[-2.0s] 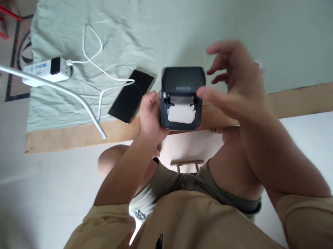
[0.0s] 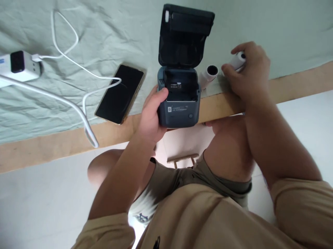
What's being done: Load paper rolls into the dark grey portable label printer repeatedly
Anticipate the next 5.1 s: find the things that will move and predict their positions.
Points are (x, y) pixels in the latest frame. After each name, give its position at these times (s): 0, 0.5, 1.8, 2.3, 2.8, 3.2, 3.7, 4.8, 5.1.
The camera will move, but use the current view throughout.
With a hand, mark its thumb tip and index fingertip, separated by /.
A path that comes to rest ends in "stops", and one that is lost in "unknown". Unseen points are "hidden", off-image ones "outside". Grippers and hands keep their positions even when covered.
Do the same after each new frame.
dark grey portable label printer: (179, 95) (178, 96) (178, 95) (179, 93) (178, 96) (172, 92) (174, 93) (175, 95) (176, 96)
white paper roll with narrow core: (237, 62) (227, 57) hidden hidden hidden hidden hidden hidden hidden
smartphone: (120, 94) (120, 94) (120, 94) (120, 94) (122, 93) (125, 92) (126, 92) stops
left hand: (163, 87)/(174, 88) (165, 89)/(172, 88) (169, 98)/(167, 89) (178, 99)/(158, 70) (106, 93)/(103, 85) (119, 97)/(116, 92) (126, 101)/(117, 93) (127, 104)/(119, 92) (124, 99)/(116, 91)
right hand: (223, 66)/(229, 52) (216, 81)/(231, 27) unknown

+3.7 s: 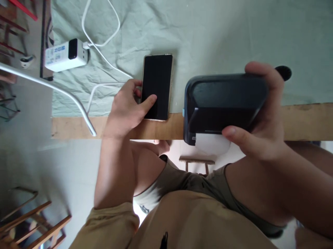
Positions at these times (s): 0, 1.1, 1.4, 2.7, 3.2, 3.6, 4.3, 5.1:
white paper roll with narrow core: hidden hidden hidden hidden hidden (226, 114) (227, 106) (329, 62)
left hand: (154, 97)/(147, 87) (155, 101)/(150, 86) (154, 95)/(147, 85) (179, 91)/(197, 109) (172, 89)/(195, 106) (198, 95)/(211, 104) (207, 100)/(215, 99) unknown

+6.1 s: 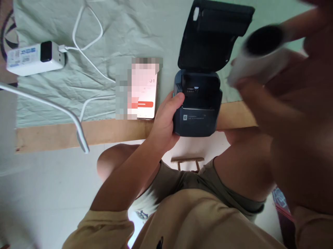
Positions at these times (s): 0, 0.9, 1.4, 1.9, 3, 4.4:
dark grey portable label printer: (198, 102) (196, 99) (197, 99) (200, 102) (207, 100) (190, 96)
white paper roll with wide black core: (260, 55) (198, 101) hidden hidden (206, 102) (237, 69)
left hand: (182, 92)/(190, 93) (195, 102)/(185, 88) (193, 100)/(186, 84) (188, 95)/(191, 97) (183, 91)/(194, 95) (173, 89)/(182, 95)
right hand: (236, 84)/(230, 60) (202, 126)/(207, 118) (204, 107)/(202, 92) (203, 109)/(206, 71) (232, 85)/(247, 51) (223, 83)/(227, 69)

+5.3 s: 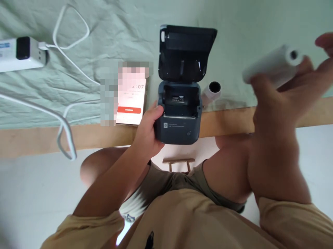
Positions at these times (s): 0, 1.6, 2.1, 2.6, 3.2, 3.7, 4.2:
dark grey portable label printer: (178, 111) (179, 109) (184, 115) (182, 116) (181, 114) stops
white paper roll with narrow core: (273, 67) hidden hidden hidden (181, 119) (185, 111) (261, 98)
right hand: (259, 78)/(307, 35) (190, 117)/(188, 116) (185, 128)/(185, 93) (190, 130)/(192, 92) (197, 106)/(212, 79) (186, 113)/(183, 101) (262, 98)/(270, 84)

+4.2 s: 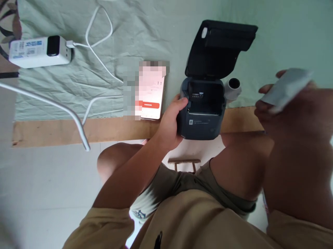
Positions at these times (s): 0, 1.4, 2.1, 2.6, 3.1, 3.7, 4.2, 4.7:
dark grey portable label printer: (202, 106) (201, 106) (202, 104) (207, 106) (212, 109) (208, 113) stops
white paper roll with wide black core: (233, 88) (212, 94) (203, 105) hidden hidden hidden hidden (210, 111)
white paper roll with narrow core: (286, 90) hidden hidden (274, 79) stops
left hand: (186, 96)/(194, 97) (188, 96)/(194, 98) (200, 113)/(192, 96) (203, 99)/(200, 93) (191, 96)/(200, 103) (184, 103)/(184, 111) (185, 102)/(185, 111) (196, 100)/(197, 103)
right hand: (284, 91)/(297, 76) (220, 102)/(210, 90) (251, 66)/(249, 32) unknown

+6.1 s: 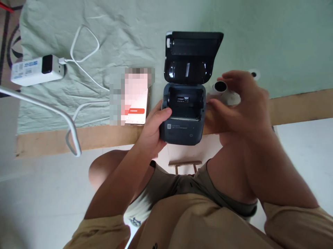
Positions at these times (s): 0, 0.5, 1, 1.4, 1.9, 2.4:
white paper roll with narrow core: (254, 75) (246, 77) (269, 76) (193, 100) stops
left hand: (170, 106)/(177, 106) (173, 108)/(179, 106) (178, 103)/(182, 101) (178, 106)/(179, 102) (180, 108)/(180, 102) (178, 109)/(179, 99)
right hand: (213, 100)/(223, 78) (233, 84)/(239, 63) (260, 95)/(298, 46) (191, 107)/(192, 97) (193, 109)/(199, 100) (195, 111)/(198, 103)

